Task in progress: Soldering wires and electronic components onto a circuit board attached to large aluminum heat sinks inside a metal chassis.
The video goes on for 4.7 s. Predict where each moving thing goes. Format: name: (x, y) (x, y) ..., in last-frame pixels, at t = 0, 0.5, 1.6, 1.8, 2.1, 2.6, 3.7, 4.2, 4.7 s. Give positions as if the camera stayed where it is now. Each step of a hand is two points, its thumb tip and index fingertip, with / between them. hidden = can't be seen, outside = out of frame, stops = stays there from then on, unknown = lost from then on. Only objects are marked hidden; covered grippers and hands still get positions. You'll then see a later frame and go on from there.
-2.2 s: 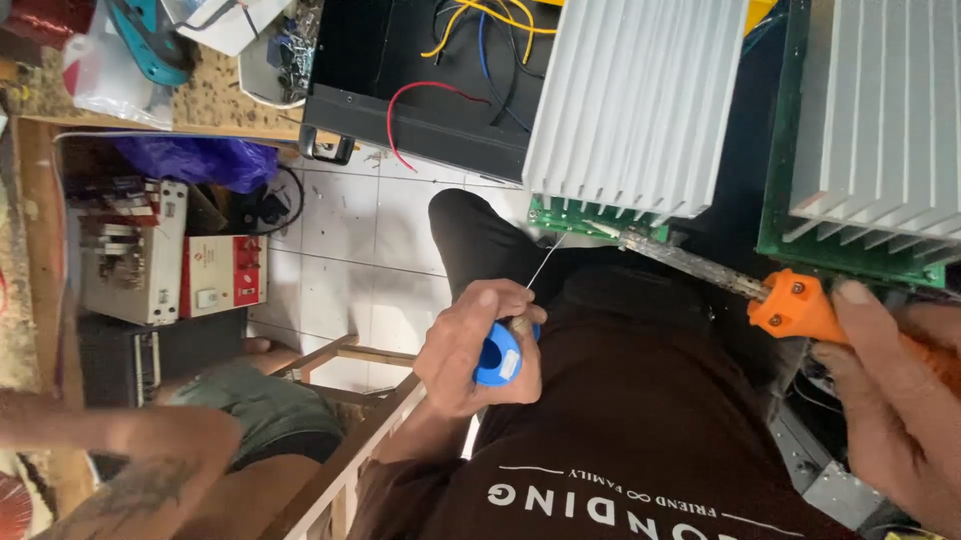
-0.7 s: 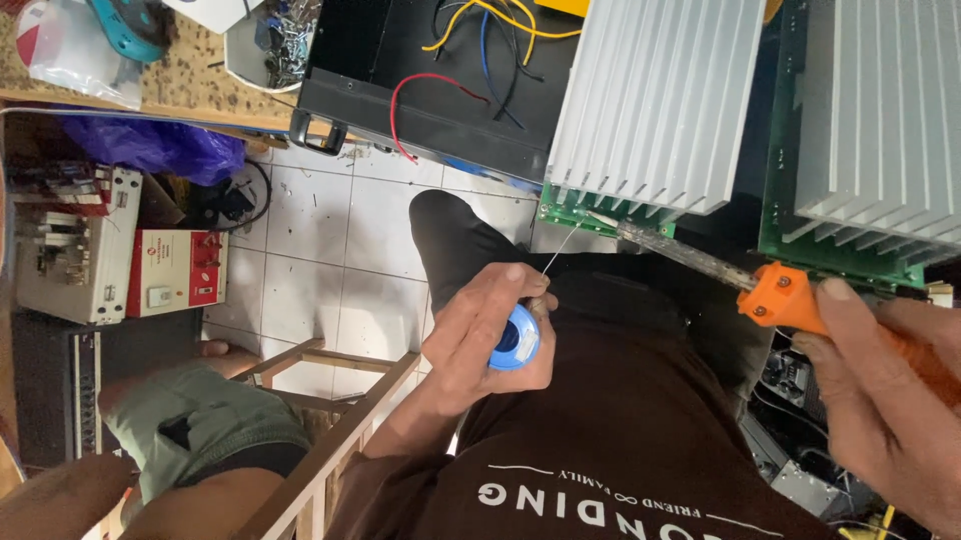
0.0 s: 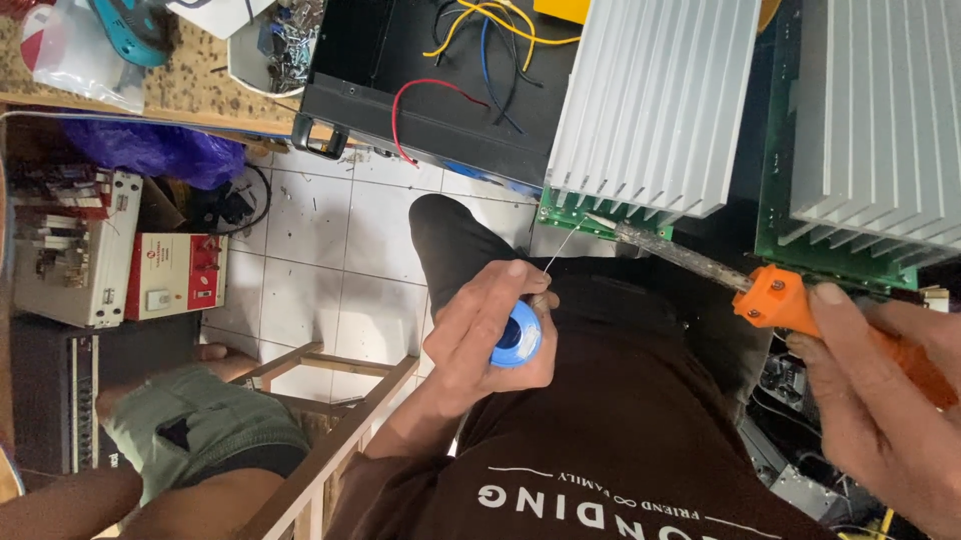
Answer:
orange soldering iron: (775, 299) (777, 298) (764, 273) (740, 277) (714, 251) outside hidden hidden hidden
blue solder wire spool: (514, 333) (514, 332) (483, 291) (496, 289) (522, 308) (523, 282) (591, 7) outside outside
circuit board with aluminum heat sink: (649, 105) (649, 105) (649, 105) (649, 105) (649, 105) outside outside outside outside
left hand: (533, 287)/(520, 267) (531, 284)/(520, 267) (513, 264)/(492, 225) (520, 274)/(503, 209) (553, 295)/(525, 227) (562, 279)/(567, 145) (673, 46)/outside outside outside
right hand: (815, 351)/(821, 291) (813, 350)/(824, 287) (698, 310)/(723, 266) (680, 288)/(695, 258) (648, 293)/(675, 377) (797, 248)/(824, 127) outside outside outside

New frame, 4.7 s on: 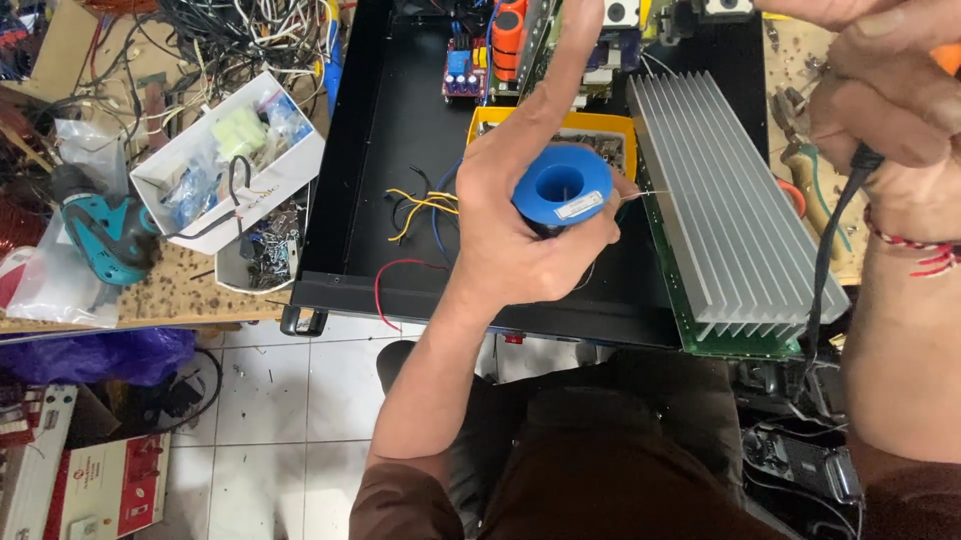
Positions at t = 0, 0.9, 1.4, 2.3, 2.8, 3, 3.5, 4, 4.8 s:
orange soldering iron: (946, 57) (935, 68) outside (939, 41) (946, 66) (922, 44) (840, 192) (703, 354) (780, 411)
blue solder wire spool: (563, 186) (558, 191) (559, 201) (541, 287) (558, 237) (543, 216) (522, 365) (525, 444) (516, 471)
circuit board with aluminum heat sink: (661, 15) (656, 11) (651, 9) (640, 52) (645, 44) (625, 34) (618, 165) (587, 250) (594, 268)
left hand: (619, 195)/(591, 51) (604, 202)/(594, 56) (600, 206)/(591, 49) (573, 278)/(561, 161) (589, 235)/(588, 91) (580, 215)/(569, 67) (542, 352)/(535, 251) (543, 432)/(524, 358) (542, 446)/(536, 432)
right hand: (888, 11)/(829, 13) (874, 38)/(902, 46) (861, 67)/outside (778, 213)/(733, 119) (826, 135)/(802, 105) (819, 102)/(789, 84) (712, 308)/(681, 226) (637, 416)/(648, 429) (734, 449)/(723, 403)

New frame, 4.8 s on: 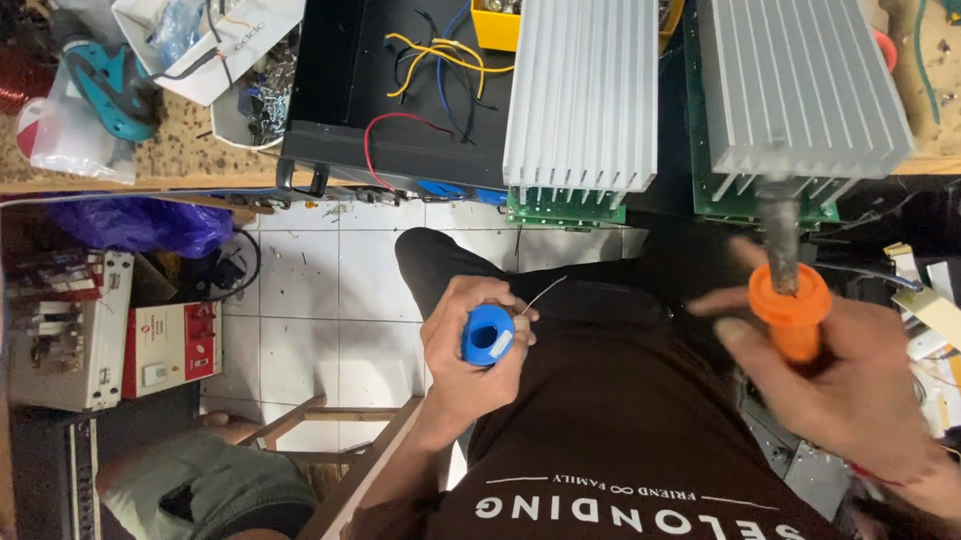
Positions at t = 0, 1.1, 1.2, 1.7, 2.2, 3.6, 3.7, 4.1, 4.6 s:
orange soldering iron: (788, 294) (775, 283) (773, 283) (767, 280) (767, 279) (695, 221) (684, 227) (664, 231) (712, 213)
blue solder wire spool: (488, 334) (543, 316) (543, 316) (544, 313) (546, 308) (469, 298) (471, 290) (506, 296) (517, 286)
circuit board with aluminum heat sink: (583, 98) (583, 98) (583, 98) (583, 98) (583, 98) (583, 98) (583, 98) (578, 100) (592, 42)
left hand: (520, 315)/(511, 298) (552, 277)/(560, 261) (552, 277)/(561, 261) (554, 278)/(565, 261) (553, 275)/(566, 258) (496, 267)/(480, 237) (497, 267)/(477, 218) (534, 276)/(506, 216) (550, 267)/(504, 197)
right hand: (726, 331)/(724, 285) (809, 340)/(802, 260) (806, 338)/(800, 261) (807, 321)/(794, 253) (814, 315)/(792, 253) (652, 255)/(658, 227) (642, 252)/(649, 247) (616, 262)/(620, 257) (632, 252)/(631, 184)

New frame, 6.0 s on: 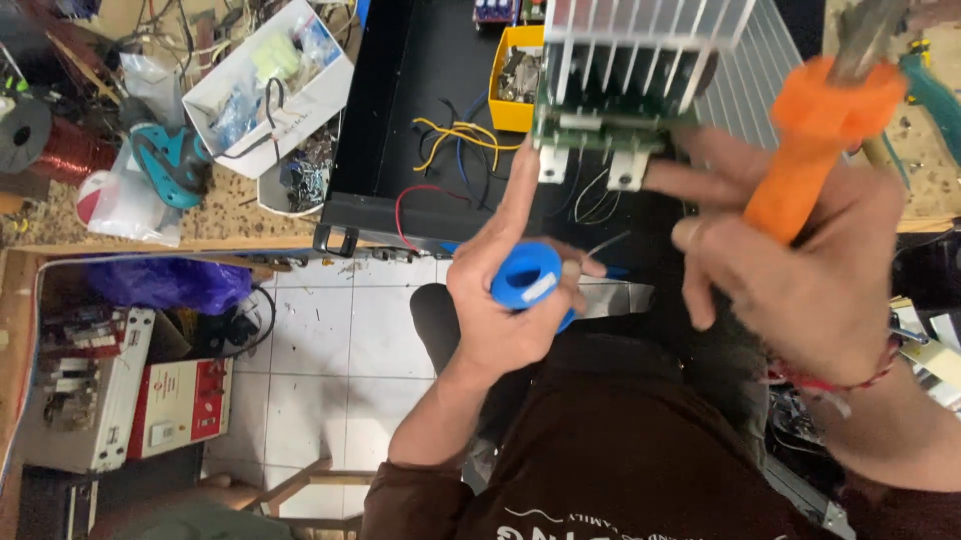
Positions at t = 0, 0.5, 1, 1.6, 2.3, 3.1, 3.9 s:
orange soldering iron: (829, 112) (922, 7) outside outside outside outside outside
blue solder wire spool: (526, 278) (538, 189) (537, 164) (536, 151) (534, 145) (527, 152) (522, 158)
circuit board with aluminum heat sink: (631, 75) outside outside outside outside outside outside
left hand: (559, 271)/(533, 160) (583, 185)/(562, 55) (582, 158)/(561, 18) (582, 144)/(564, 4) (574, 145)/(561, 2) (575, 145)/(556, 9) (572, 141)/(535, 10)
right hand: (686, 215)/(673, 155) (770, 71)/(740, 1) (802, 33)/outside (810, 21)/(734, 4) (805, 9)/outside (793, 25)/(719, 3) (784, 19)/outside

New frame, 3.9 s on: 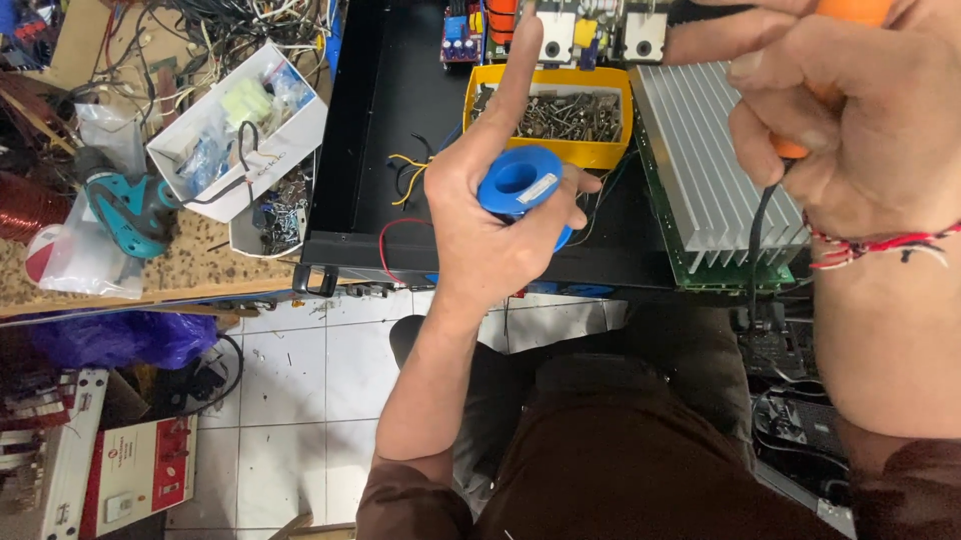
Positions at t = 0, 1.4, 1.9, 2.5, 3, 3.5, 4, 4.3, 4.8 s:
orange soldering iron: (853, 10) hidden hidden (815, 13) (752, 133) (664, 275) (653, 315) (764, 354) (762, 359)
blue solder wire spool: (521, 183) (515, 146) (512, 151) (498, 174) (498, 311) (513, 370) (514, 382) (507, 422) (474, 374)
circuit board with aluminum heat sink: (598, 23) hidden hidden (610, 22) (580, 124) (560, 190) (565, 201) stops
left hand: (566, 165)/(530, 45) (559, 151)/(528, 42) (558, 151)/(523, 36) (541, 174)/(509, 41) (533, 303)/(490, 209) (537, 359)/(502, 299) (535, 372)/(508, 313) (530, 384)/(532, 371) (488, 349)/(458, 305)

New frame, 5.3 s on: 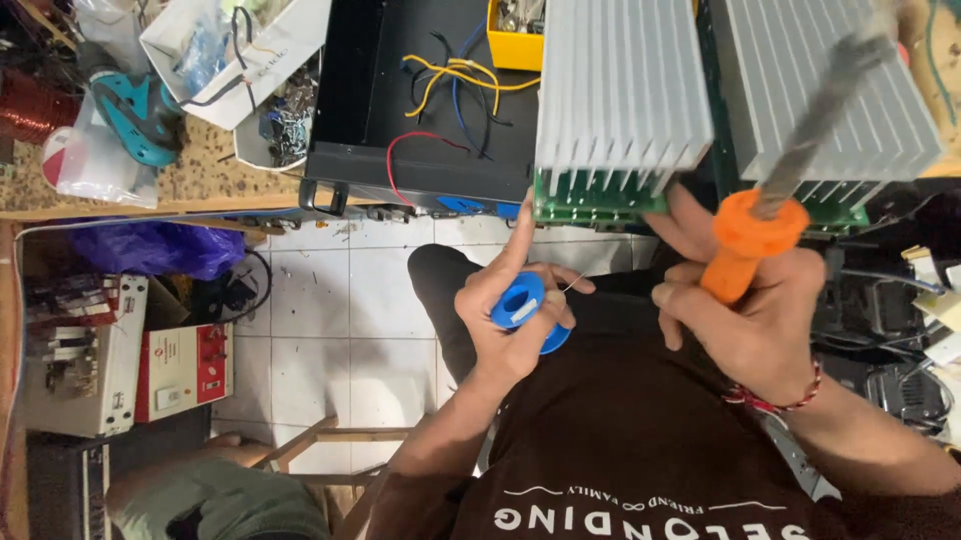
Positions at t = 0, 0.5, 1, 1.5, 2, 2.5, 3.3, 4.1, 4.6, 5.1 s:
orange soldering iron: (758, 226) outside outside (799, 226) (735, 250) (864, 310) (806, 284) (799, 284) stops
blue solder wire spool: (521, 305) (540, 152) (543, 125) (534, 300) (536, 314) (546, 327) (571, 302) stops
circuit board with aluminum heat sink: (619, 99) outside outside (629, 78) (619, 114) stops
left hand: (554, 290)/(530, 208) (606, 140)/outside (611, 119)/outside (563, 289)/(550, 216) (558, 305)/(555, 240) (574, 293)/(572, 289) (585, 268)/(589, 263) stops
right hand: (664, 279)/(684, 285) (834, 85)/outside (860, 47)/outside (679, 288)/(689, 187) (671, 315)/(678, 348) (903, 343)/(884, 253) (834, 343)/(833, 259) (827, 334)/(821, 255) (828, 343)/(812, 267) (834, 337)/(808, 265)

